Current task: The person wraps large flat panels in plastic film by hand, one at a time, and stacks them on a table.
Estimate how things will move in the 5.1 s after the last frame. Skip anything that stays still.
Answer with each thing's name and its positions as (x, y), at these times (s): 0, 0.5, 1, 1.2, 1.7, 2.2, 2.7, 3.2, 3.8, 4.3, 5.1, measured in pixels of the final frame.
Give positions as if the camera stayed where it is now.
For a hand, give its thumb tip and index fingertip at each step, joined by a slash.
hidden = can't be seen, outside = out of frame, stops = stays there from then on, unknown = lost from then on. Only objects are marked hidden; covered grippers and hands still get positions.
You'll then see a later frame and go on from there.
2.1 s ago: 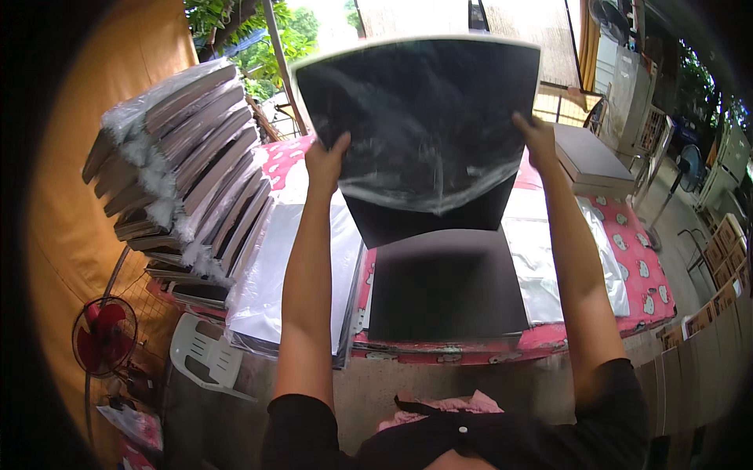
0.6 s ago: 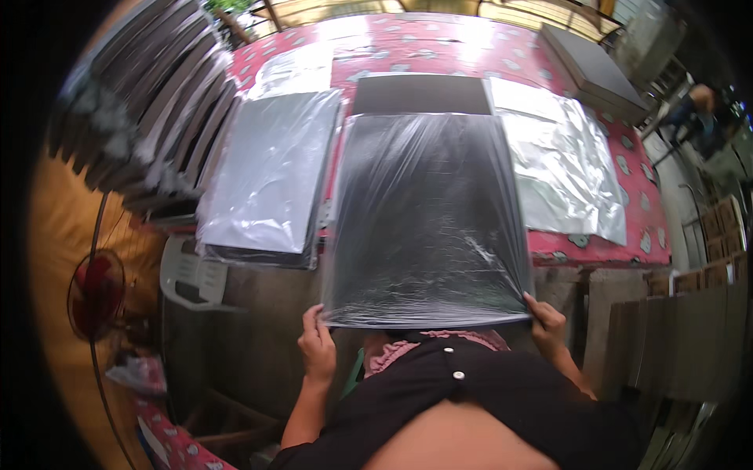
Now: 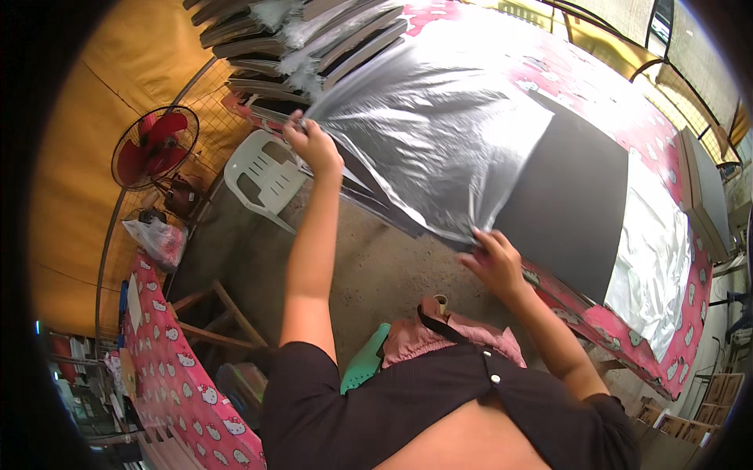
black and white flat panel: (426, 143) (417, 138) (407, 137) (399, 132) (415, 131) stops
clear plastic bag: (426, 143) (417, 138) (407, 137) (399, 132) (415, 131) stops
clear plastic bag: hidden hidden hidden hidden (679, 284) (671, 229) (663, 185) (623, 155) (569, 190) (615, 261) (345, 175)
clear plastic bag: hidden hidden hidden hidden hidden hidden (685, 202) (686, 176) (681, 267) (656, 265) (656, 265)
left hand: (310, 117)/(301, 112) (312, 159)/(303, 148) (303, 159)/(298, 152) (314, 133)/(309, 124) (653, 280)/(660, 229) (668, 152)/(667, 142) (633, 85)/(612, 61) (482, 45)/(498, 49) (555, 108)/(548, 98) (631, 136)/(614, 146) (233, 147)/(222, 146)
right hand: (463, 259)/(477, 229) (419, 246)/(440, 219) (415, 255)/(420, 229) (578, 266)/(592, 249) (673, 253)/(673, 247) (687, 254)/(690, 252) (720, 208)/(719, 207) (726, 230)/(725, 223) (661, 327)/(672, 297) (659, 177)/(657, 171) (669, 281)/(680, 270)

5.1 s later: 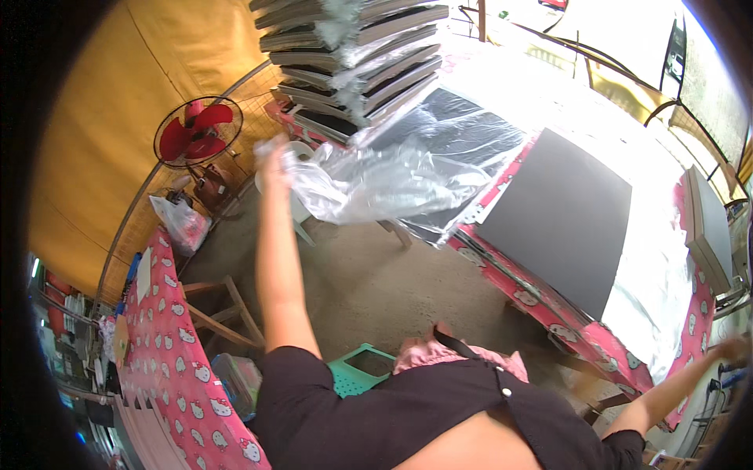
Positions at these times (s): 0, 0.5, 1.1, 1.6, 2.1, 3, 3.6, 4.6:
black and white flat panel: (562, 221) (562, 221) (562, 221) (562, 221) (562, 221) (562, 221) (562, 221) (623, 234)
clear plastic bag: (376, 182) (471, 216) (450, 194) (507, 299) (500, 332) (511, 290) (545, 282) (537, 284)
left hand: (282, 139)/(270, 137) (504, 216)/(511, 203) (423, 149)/(418, 139) (423, 246)/(419, 252) (454, 263)/(463, 255) (473, 238)/(485, 245) (495, 230)/(483, 235) (474, 232)/(471, 222)
right hand: (667, 303)/(678, 293) (529, 225)/(535, 180) (478, 194)/(480, 162) (603, 356)/(576, 338) (571, 355)/(569, 348) (570, 371)/(578, 355) (608, 319)/(614, 312) (610, 328)/(613, 313)

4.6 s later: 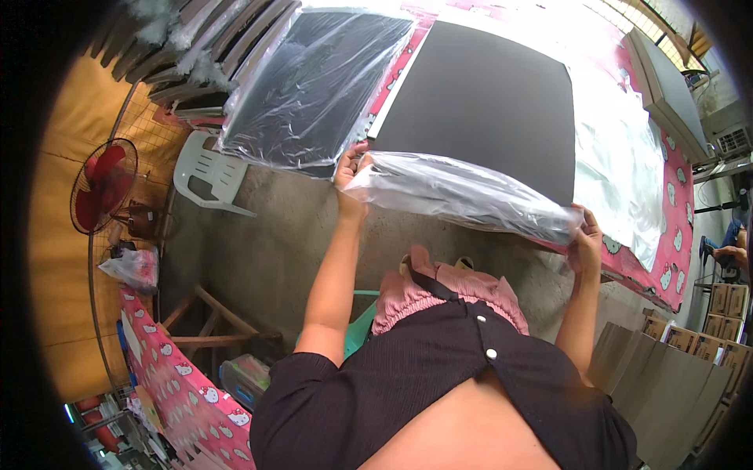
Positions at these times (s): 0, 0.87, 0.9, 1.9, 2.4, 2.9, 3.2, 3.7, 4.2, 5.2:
black and white flat panel: (485, 123) outside outside outside (481, 171) (491, 171) (494, 170) (522, 22) (405, 19) (321, 88)
clear plastic bag: (465, 192) outside outside outside (482, 127) (487, 163) (487, 166) (520, 23) (407, 20) (321, 88)
left hand: (371, 155)/(365, 146) outside outside (419, 5)/outside (394, 133)/(385, 110) (379, 236)/(375, 208) (389, 206)/(395, 197) (412, 79)/(406, 68) (248, 137)/(280, 100) (260, 157)/(242, 167)
right hand: (574, 223)/(574, 205) (653, 41)/(658, 30) (662, 30)/(664, 20) (623, 70)/(630, 68) (555, 215)/(571, 175) (579, 269)/(579, 246) (575, 239)/(574, 225) (577, 141)/(583, 129) (498, 138)/(499, 127) (477, 221)/(478, 217)

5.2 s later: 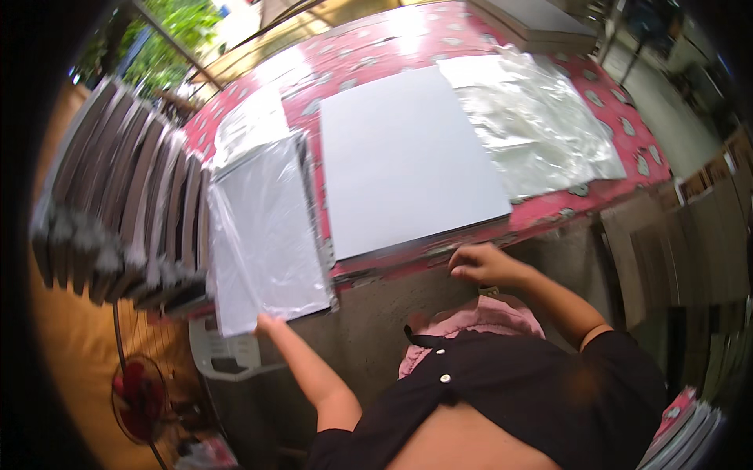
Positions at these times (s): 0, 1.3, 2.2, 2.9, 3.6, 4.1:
clear plastic bag: (535, 123) (509, 215) (343, 418) (329, 461) (352, 437) outside
left hand: (258, 319)/(249, 334) (475, 179)/(458, 166) (291, 447)/(283, 438) outside outside/(337, 468) outside
right hand: (461, 265)/(459, 260) (489, 162)/(494, 145) (294, 375)/(296, 371) (299, 429)/(302, 422) (345, 435)/(332, 415) (354, 461)/(336, 445)

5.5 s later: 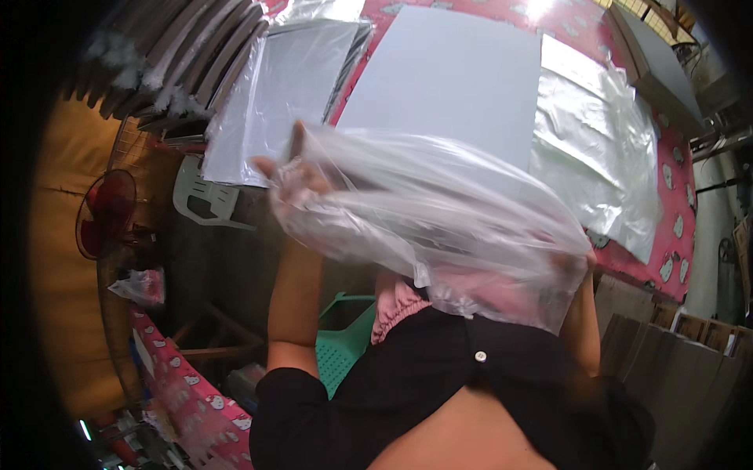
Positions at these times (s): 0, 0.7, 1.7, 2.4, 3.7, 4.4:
black and white flat panel: (447, 94) (437, 93) (394, 168) outside (448, 119) (430, 155)
clear plastic bag: (435, 217) (408, 177) (349, 262) hidden outside (430, 125)
left hand: (325, 163)/(294, 149) (335, 142)/(341, 144) (254, 197)/(263, 204) outside (347, 73)/outside (298, 189)/(296, 162)
right hand: (550, 277)/(542, 260) (536, 213)/(542, 201) (564, 279)/(589, 243) (621, 12)/(628, 1) (568, 66)/(573, 61) (522, 237)/(526, 219)

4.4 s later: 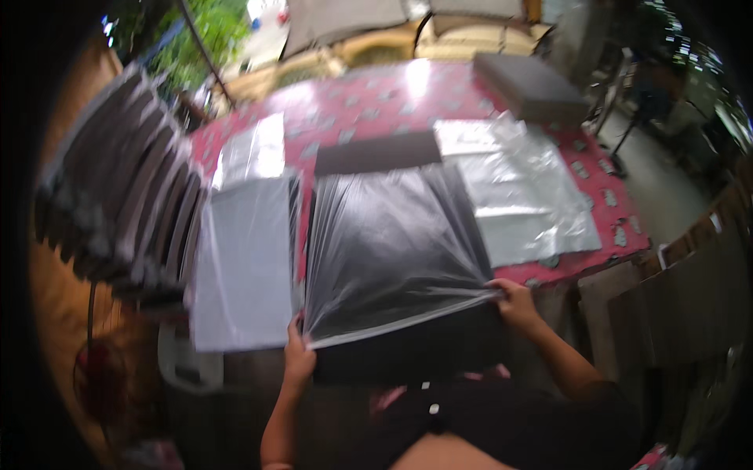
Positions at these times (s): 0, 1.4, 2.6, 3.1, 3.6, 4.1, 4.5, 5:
black and white flat panel: (400, 270) (257, 266) (295, 248) stops
clear plastic bag: (394, 249) (257, 266) (295, 248) stops
clear plastic bag: hidden hidden (466, 172) (435, 175) (401, 197) (327, 234) (305, 253) (265, 297)
clear plastic bag: hidden hidden hidden hidden (490, 132) (542, 172) (518, 206) (518, 206)
left hand: (304, 330)/(295, 309) (210, 331)/(205, 330) (445, 140)/(458, 142) (375, 147)/(371, 141) (277, 207)/(298, 199) (233, 277)/(239, 262) (233, 247)/(224, 237) (194, 282)/(207, 270)
right hand: (493, 296)/(489, 282) (307, 360)/(292, 341) (459, 172)/(457, 153) (460, 139)/(458, 112) (527, 132)/(520, 132) (550, 219)/(546, 203) (277, 236)/(264, 215) (352, 302)/(342, 290)

